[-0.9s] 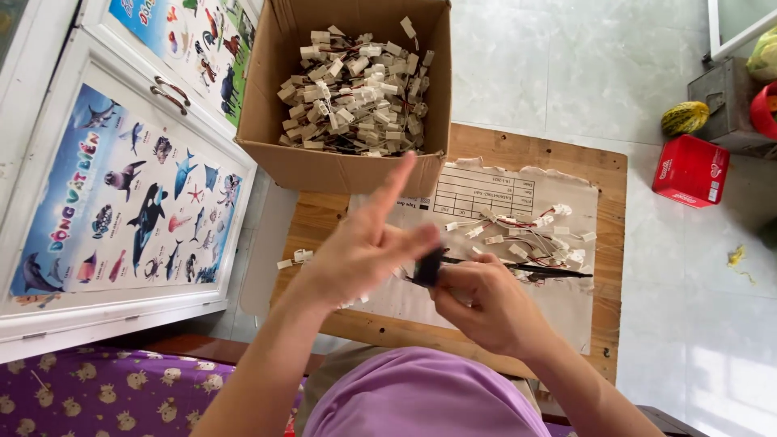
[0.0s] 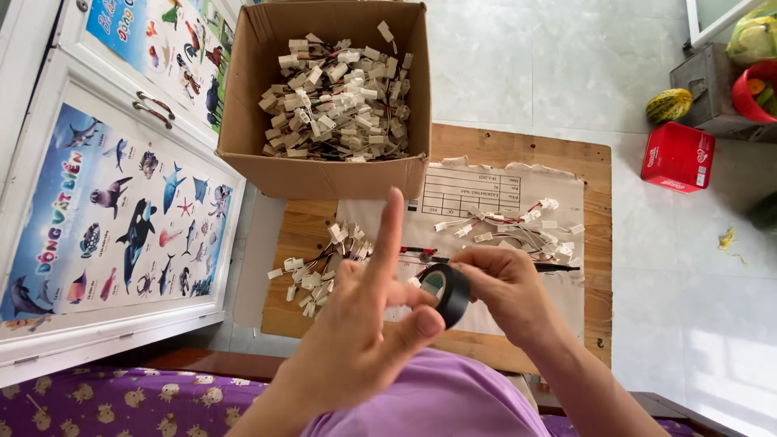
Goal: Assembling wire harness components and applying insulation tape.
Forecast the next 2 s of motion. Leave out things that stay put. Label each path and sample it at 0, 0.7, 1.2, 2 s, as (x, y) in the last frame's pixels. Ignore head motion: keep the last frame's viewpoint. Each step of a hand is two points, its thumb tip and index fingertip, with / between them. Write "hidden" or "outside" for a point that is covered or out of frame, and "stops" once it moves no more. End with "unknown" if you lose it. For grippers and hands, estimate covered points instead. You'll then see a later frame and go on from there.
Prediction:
black insulation tape roll: (444, 295) (417, 282) (412, 294) (392, 283)
wire harness with white connectors: (459, 269) (396, 270) (411, 269) (424, 255)
left hand: (424, 312)/(385, 199) (414, 296)/(363, 214) (429, 298)/(425, 279) (390, 269)/(405, 275)
right hand: (452, 273)/(441, 277) (430, 285)/(412, 259) (428, 279)/(425, 267) (435, 270)/(431, 263)

